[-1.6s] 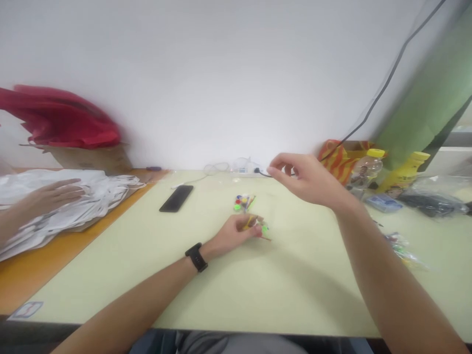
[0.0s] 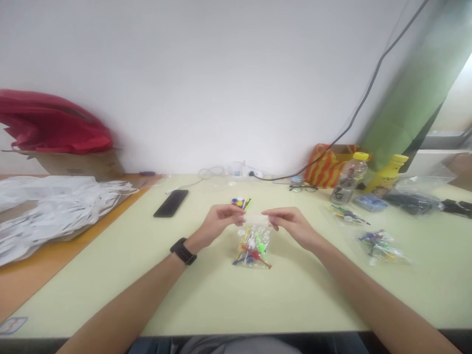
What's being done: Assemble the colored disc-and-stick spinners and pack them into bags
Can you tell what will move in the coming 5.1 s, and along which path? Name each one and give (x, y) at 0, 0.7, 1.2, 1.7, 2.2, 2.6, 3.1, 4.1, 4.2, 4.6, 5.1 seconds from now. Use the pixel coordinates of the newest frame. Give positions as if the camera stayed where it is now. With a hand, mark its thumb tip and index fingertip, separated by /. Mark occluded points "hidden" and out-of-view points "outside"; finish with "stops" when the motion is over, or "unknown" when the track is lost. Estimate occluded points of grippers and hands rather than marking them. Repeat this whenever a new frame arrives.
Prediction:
clear plastic bag of spinners: (253, 243) (253, 243) (252, 250) (253, 255) (254, 251) (253, 251) (255, 248) (256, 240) (256, 241) (257, 237) (254, 244)
left hand: (245, 218)/(246, 216) (248, 219)/(247, 214) (252, 221)/(253, 222) (253, 225)/(253, 231) (250, 223)/(250, 229) (250, 223)/(248, 229) (248, 224)/(250, 221) (248, 219)/(247, 221) (248, 219)/(247, 221) (245, 217)/(245, 218) (253, 225)/(253, 217)
right hand: (269, 219)/(261, 216) (272, 212)/(266, 215) (261, 224)/(263, 232) (259, 225)/(260, 235) (263, 222)/(266, 230) (261, 228)/(261, 225) (264, 223)/(260, 221) (264, 217)/(265, 221) (264, 218)/(264, 221) (269, 217)/(263, 217) (261, 223)/(259, 229)

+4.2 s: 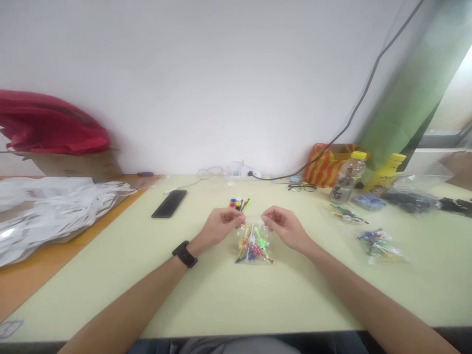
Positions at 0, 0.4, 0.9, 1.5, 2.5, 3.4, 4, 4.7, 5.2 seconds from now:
clear plastic bag of spinners: (254, 242) (255, 238) (251, 245) (250, 252) (252, 248) (324, 199) (320, 201) stops
bunch of colored discs: (235, 204) (235, 204) (235, 204) (235, 204) (235, 204) (230, 207) (233, 211) (244, 250) (249, 241)
bunch of colored sticks: (244, 205) (244, 205) (244, 205) (244, 205) (244, 205) (244, 205) (239, 209) (255, 274) (257, 265)
left hand: (246, 219)/(245, 221) (243, 218)/(243, 218) (251, 225)/(251, 217) (254, 229)/(253, 232) (249, 226)/(239, 232) (233, 215)/(235, 207) (247, 214)/(243, 200) (254, 257)/(263, 245) (235, 237)/(252, 229)
right hand: (262, 218)/(263, 221) (267, 217)/(261, 217) (259, 224)/(258, 230) (257, 229)/(261, 239) (261, 224)/(265, 232) (301, 208)/(304, 212) (270, 221)/(269, 211) (258, 240)/(251, 221) (261, 257)/(253, 224)

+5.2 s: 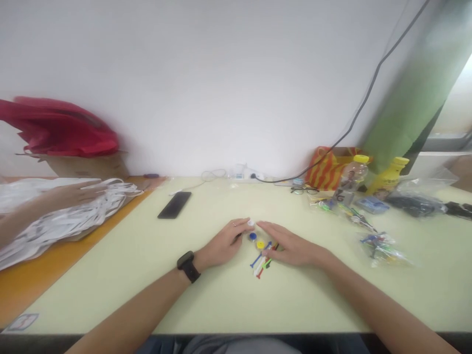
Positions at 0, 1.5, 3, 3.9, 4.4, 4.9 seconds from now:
bunch of colored discs: (254, 240) (237, 225) (227, 225) stops
bunch of colored sticks: (262, 262) (277, 234) (283, 229) (275, 225) (270, 223) (273, 226)
white disc: (251, 223) (246, 219) (257, 245) (258, 241) (258, 242) (259, 246)
left hand: (240, 237)/(256, 229) (234, 231)/(247, 216) (258, 251)/(262, 245) (256, 250)/(260, 241) (257, 255)/(263, 237) (258, 257)/(268, 241)
right hand: (265, 256)/(257, 224) (287, 229)/(284, 229) (289, 233)/(292, 230) (284, 222)/(285, 223) (280, 227)/(281, 232) (288, 233)/(285, 231)

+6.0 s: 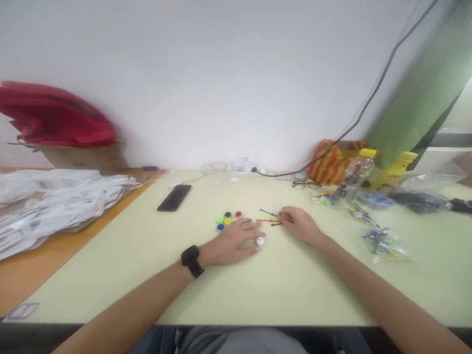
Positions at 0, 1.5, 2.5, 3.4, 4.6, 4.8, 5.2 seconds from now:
white stick: hidden (287, 216) (284, 214) hidden (267, 232) (267, 232) (264, 236)
left hand: (261, 251)/(266, 239) (260, 250)/(266, 238) (259, 250)/(265, 237) (262, 245)/(264, 240) (264, 242)/(266, 237) (263, 239)/(265, 239) (260, 239)/(261, 240)
right hand: (282, 218)/(282, 221) (285, 221)/(280, 222) (284, 217)/(283, 220) (283, 209)/(276, 209) (263, 236)/(256, 225) (263, 235)/(257, 226) (265, 237)/(266, 242)

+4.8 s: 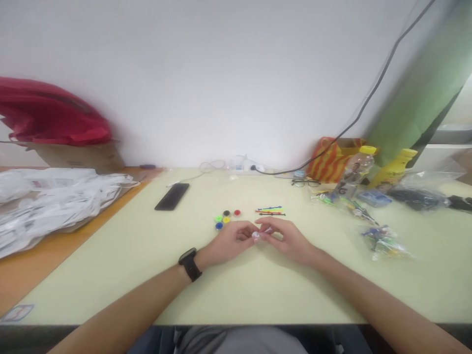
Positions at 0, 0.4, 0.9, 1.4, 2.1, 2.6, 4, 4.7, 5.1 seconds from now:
white stick: (265, 231) (263, 235) (263, 235) (255, 237) (257, 234) (257, 229) (256, 235) (257, 235) (258, 239)
left hand: (261, 239)/(263, 238) (258, 239)/(260, 240) (257, 240)/(260, 238) (255, 232)/(256, 233) (253, 231)/(253, 226) (254, 230)/(254, 227) (254, 228)/(253, 228) (255, 230)/(255, 231) (258, 236)/(257, 235)
right hand: (262, 235)/(255, 226) (263, 237)/(264, 242) (264, 237)/(266, 242) (268, 227)/(263, 224) (274, 226)/(275, 238) (264, 232)/(269, 238) (268, 235)/(291, 250) (261, 237)/(267, 244) (260, 236)/(263, 242)

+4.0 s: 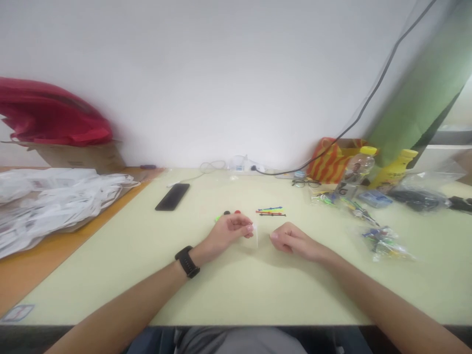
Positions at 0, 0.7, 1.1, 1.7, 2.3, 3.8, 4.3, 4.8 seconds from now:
right hand: (269, 235)/(292, 251) (262, 238)/(268, 244) (261, 237)/(264, 242) (268, 230)/(267, 205) (262, 236)/(269, 242) (264, 234)/(281, 243) (261, 237)/(263, 241) (263, 232)/(268, 239)

